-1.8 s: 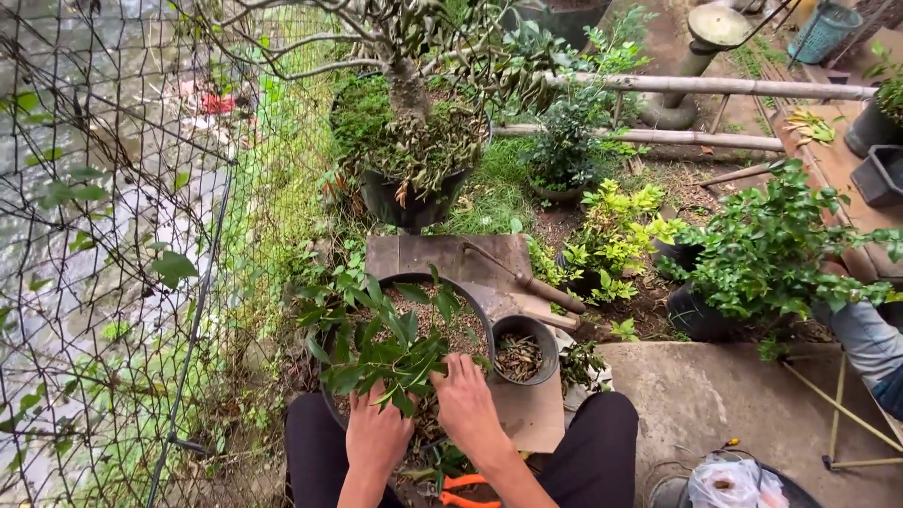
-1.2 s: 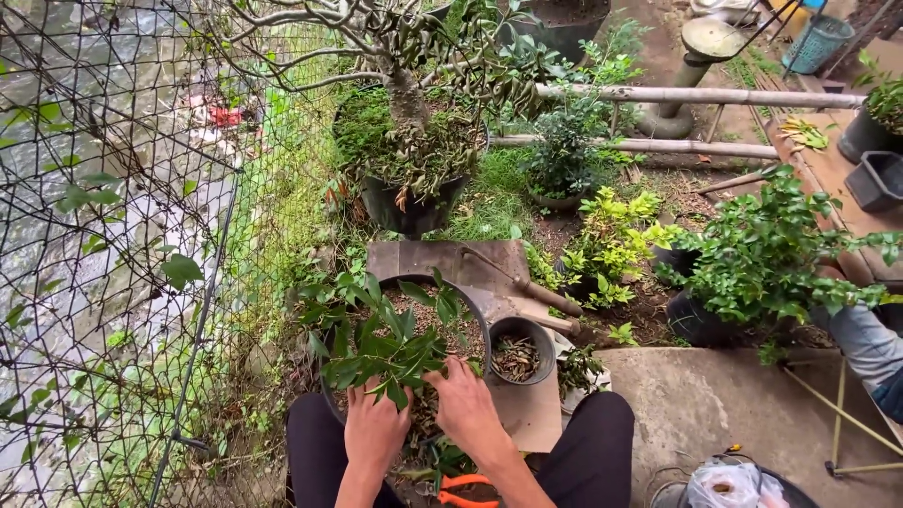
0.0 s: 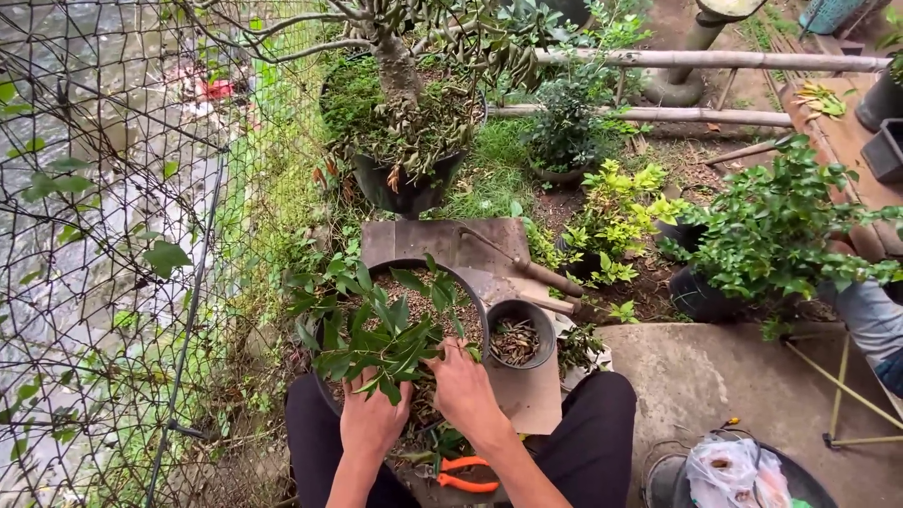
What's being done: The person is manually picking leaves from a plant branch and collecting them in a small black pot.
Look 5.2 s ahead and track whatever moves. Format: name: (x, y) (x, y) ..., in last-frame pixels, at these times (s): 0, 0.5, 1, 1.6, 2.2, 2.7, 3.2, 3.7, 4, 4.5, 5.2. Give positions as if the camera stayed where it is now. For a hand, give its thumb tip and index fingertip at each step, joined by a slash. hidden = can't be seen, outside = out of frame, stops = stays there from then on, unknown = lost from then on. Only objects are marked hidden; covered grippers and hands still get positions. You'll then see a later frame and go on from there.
bunch of dry leaves: (422, 399) (428, 402) (413, 403) (420, 395) (414, 402) (414, 402) (417, 404) (414, 404) (399, 409) (405, 402) (412, 401)
left hand: (404, 383)/(396, 369) (406, 410)/(400, 392) (397, 406)/(397, 374) (402, 415)/(382, 392) (389, 398)/(384, 363) (389, 408)/(370, 365) (397, 400)/(394, 371) (381, 378)/(385, 361) (382, 373)/(377, 351) (388, 399)/(382, 391) (389, 381)/(392, 373)
right hand: (447, 377)/(430, 355) (455, 393)/(439, 367) (426, 388)/(419, 375) (439, 399)/(434, 359) (427, 380)/(427, 352) (429, 383)/(427, 357) (424, 381)/(429, 359) (428, 373)/(425, 362) (407, 394)/(396, 371) (417, 394)/(414, 358) (422, 380)/(424, 377)

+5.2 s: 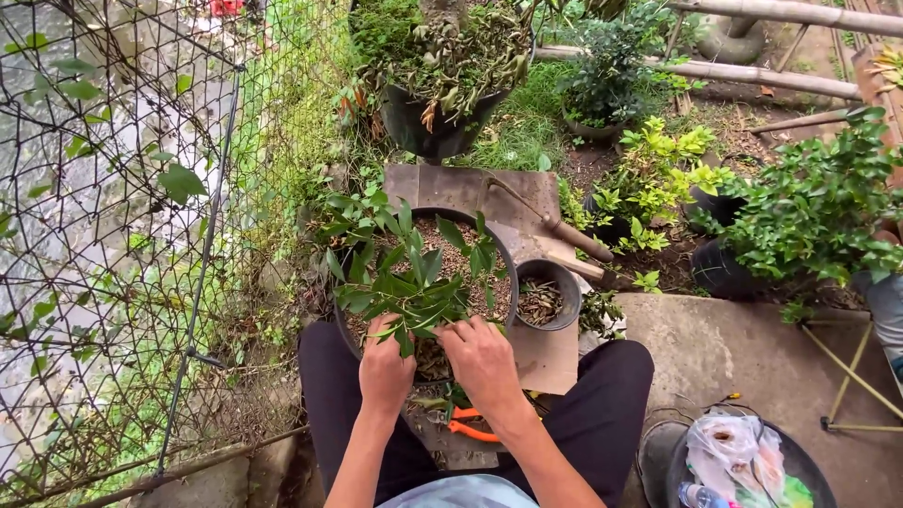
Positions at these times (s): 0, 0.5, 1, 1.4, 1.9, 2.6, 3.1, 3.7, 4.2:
left hand: (408, 337)/(411, 329) (411, 323)/(412, 328) (408, 336)/(408, 328) (401, 339)/(400, 328) (404, 338)/(402, 331) (409, 348)/(411, 335) (398, 355)/(397, 332) (416, 357)/(386, 317) (379, 331)/(374, 324)
right hand: (444, 338)/(446, 336) (440, 337)/(441, 334) (459, 342)/(457, 332) (550, 304)/(552, 300) (559, 301)/(558, 294) (437, 362)/(434, 331) (440, 354)/(436, 326) (447, 333)/(466, 318) (449, 344)/(449, 319)

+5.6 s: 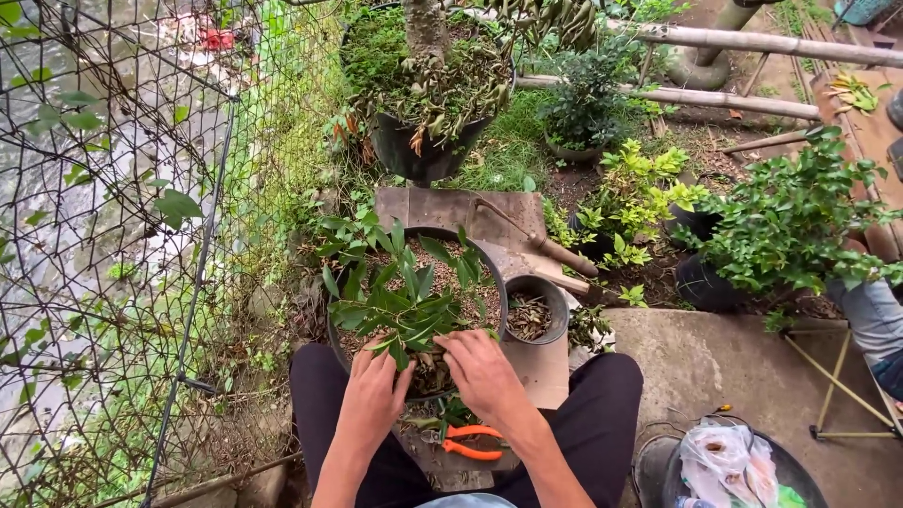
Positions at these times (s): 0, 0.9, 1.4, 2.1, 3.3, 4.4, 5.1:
bunch of dry leaves: (427, 373) (430, 365) (428, 370) (429, 369) (420, 370) (426, 371) (443, 363)
left hand: (411, 367)/(403, 353) (419, 389)/(399, 350) (416, 371)/(407, 349) (417, 375)/(411, 356) (407, 357)/(409, 348) (399, 359)/(403, 340) (408, 365)/(411, 352)
right hand: (446, 358)/(438, 336) (447, 374)/(456, 333) (443, 363)/(442, 329) (442, 359)/(438, 331) (435, 363)/(436, 342) (442, 349)/(444, 343) (518, 322)/(518, 305)

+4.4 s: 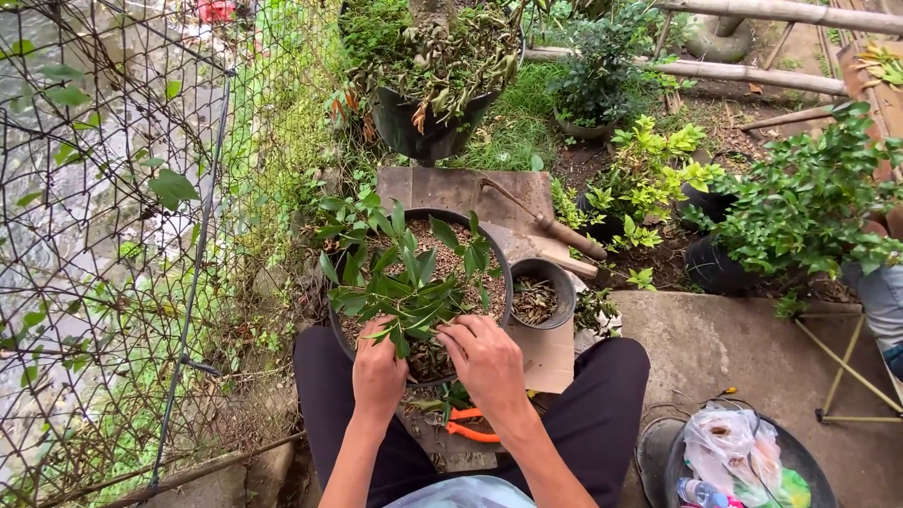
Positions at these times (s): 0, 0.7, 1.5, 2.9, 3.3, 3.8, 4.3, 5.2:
bunch of dry leaves: (426, 358) (444, 350) (436, 352) (395, 359) (441, 350) (418, 356) (395, 362) (418, 365)
left hand: (398, 346)/(403, 327) (408, 352)/(411, 339) (413, 357)/(413, 348) (353, 335)/(343, 311) (341, 323)/(333, 308) (342, 322)/(334, 303) (360, 319)/(351, 307) (392, 343)/(388, 335)
right hand: (443, 337)/(444, 331) (521, 309)/(520, 292) (472, 352)/(452, 333) (411, 351)/(424, 347) (360, 321)/(345, 291) (389, 366)/(378, 360) (428, 360)/(402, 348) (443, 348)/(443, 327)

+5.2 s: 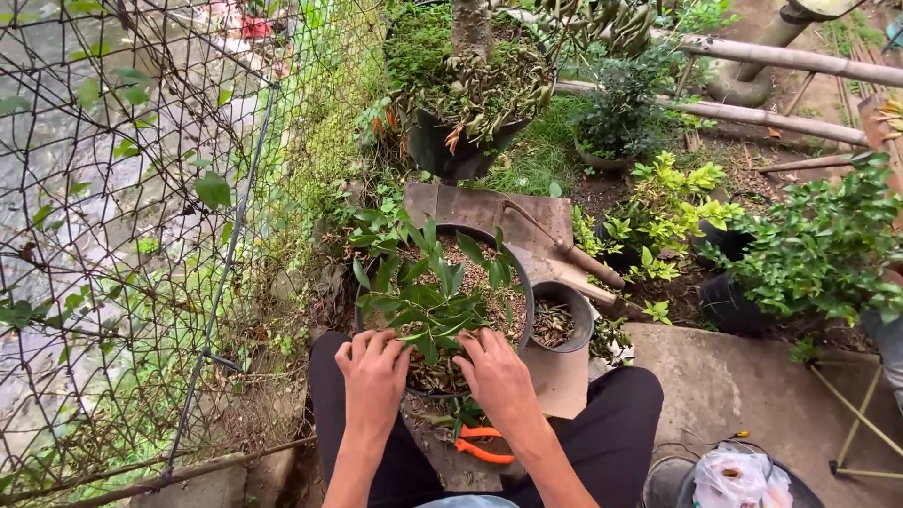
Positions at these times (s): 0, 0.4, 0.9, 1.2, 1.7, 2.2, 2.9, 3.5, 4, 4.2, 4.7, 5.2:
bunch of dry leaves: (435, 374) (445, 365) (440, 364) (440, 365) (443, 369) (439, 371) (437, 365) (447, 358) (457, 360) (454, 362) (464, 362) (464, 362)
left hand: (410, 351)/(406, 343) (430, 372)/(417, 356) (435, 389)/(424, 340) (434, 375)/(438, 345) (426, 347)/(428, 343) (416, 345)/(421, 332) (413, 327)/(421, 322) (420, 325)/(429, 327) (424, 325)/(431, 325) (423, 332)/(427, 329) (421, 350)/(425, 338) (424, 349)/(421, 337)
right hand: (460, 359)/(461, 338) (459, 377)/(459, 337) (454, 364)/(463, 334) (456, 365)/(451, 337) (462, 351)/(471, 346) (453, 351)/(450, 334) (444, 343)/(449, 338) (461, 351)/(461, 343) (463, 356)/(463, 343) (461, 361)/(461, 350) (519, 338)/(514, 330) (567, 315)/(570, 293)

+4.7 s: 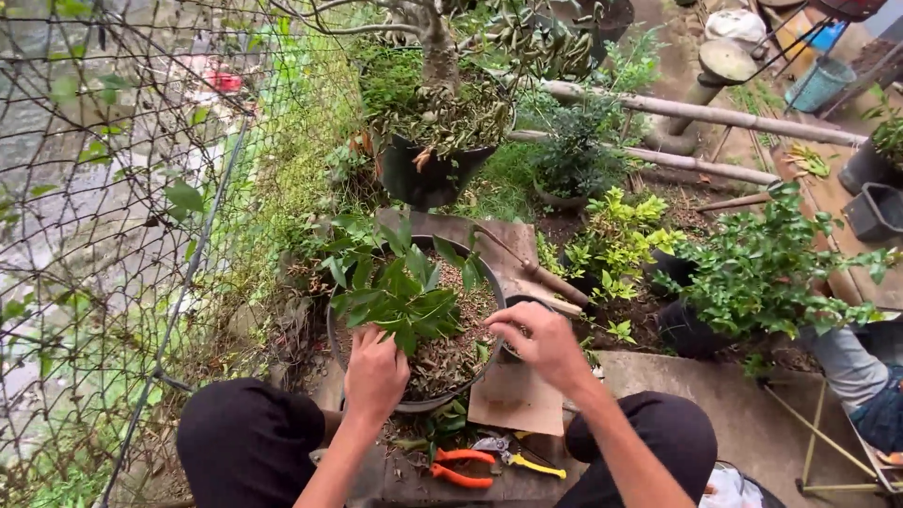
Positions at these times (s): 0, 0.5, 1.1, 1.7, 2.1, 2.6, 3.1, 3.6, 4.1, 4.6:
left hand: (400, 349)/(404, 338) (403, 350)/(400, 339) (425, 371)/(424, 344) (408, 365)/(414, 346) (413, 380)/(420, 337) (427, 388)/(427, 328) (416, 352)/(429, 320) (414, 366)/(423, 328) (412, 345)/(423, 320) (389, 357)/(410, 331)
right hand: (494, 329)/(489, 323) (538, 316)/(539, 297) (465, 361)/(456, 348) (457, 354)/(448, 343) (451, 370)/(444, 340) (453, 376)/(451, 334) (449, 352)/(441, 324) (446, 372)/(444, 329) (444, 351)/(450, 331) (440, 340)/(454, 327)

